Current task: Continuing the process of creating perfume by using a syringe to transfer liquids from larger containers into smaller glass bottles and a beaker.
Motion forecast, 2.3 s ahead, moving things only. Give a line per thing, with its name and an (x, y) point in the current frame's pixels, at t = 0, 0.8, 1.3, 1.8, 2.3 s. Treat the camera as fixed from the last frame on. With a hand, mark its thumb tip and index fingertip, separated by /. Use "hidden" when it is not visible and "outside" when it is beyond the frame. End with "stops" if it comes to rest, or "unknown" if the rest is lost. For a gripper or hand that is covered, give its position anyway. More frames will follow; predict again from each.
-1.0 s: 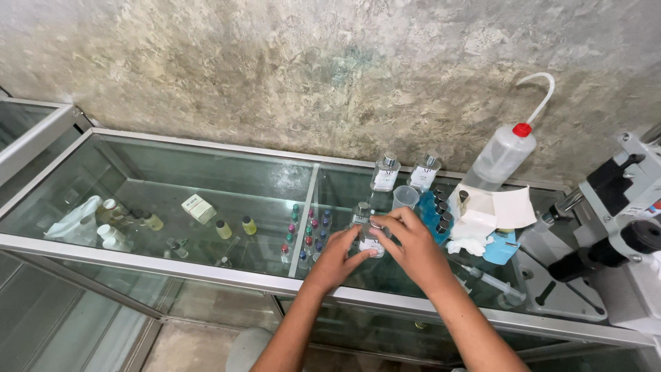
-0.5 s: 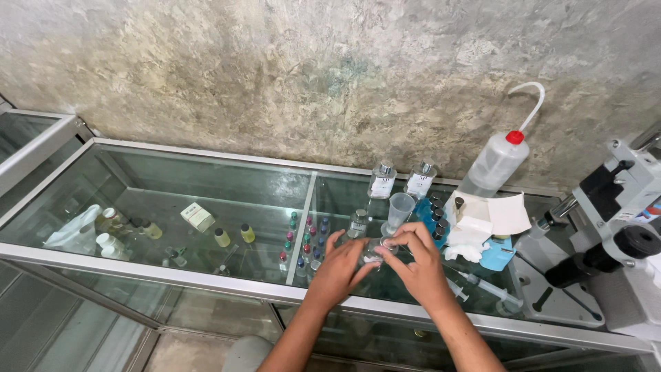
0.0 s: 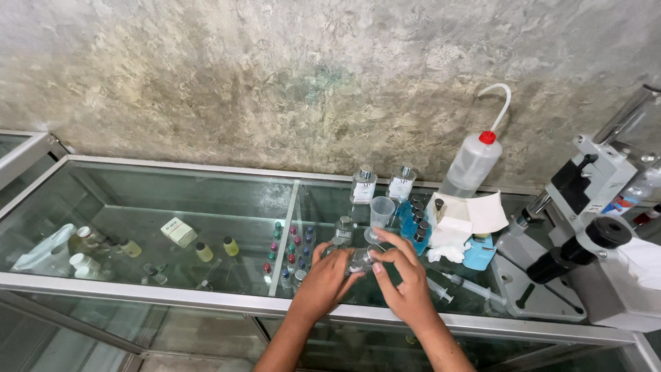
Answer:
clear glass perfume bottle with white label and silver cap: (360, 258) (358, 251) (332, 204) (339, 184) (339, 186)
left hand: (363, 275)/(356, 256) (359, 268)/(347, 247) (335, 217)/(324, 210) (340, 192)/(328, 181) (335, 233)/(312, 202)
right hand: (374, 263)/(373, 259) (386, 271)/(386, 252) (411, 282)/(411, 270) (412, 280)/(415, 268) (431, 274)/(432, 268)

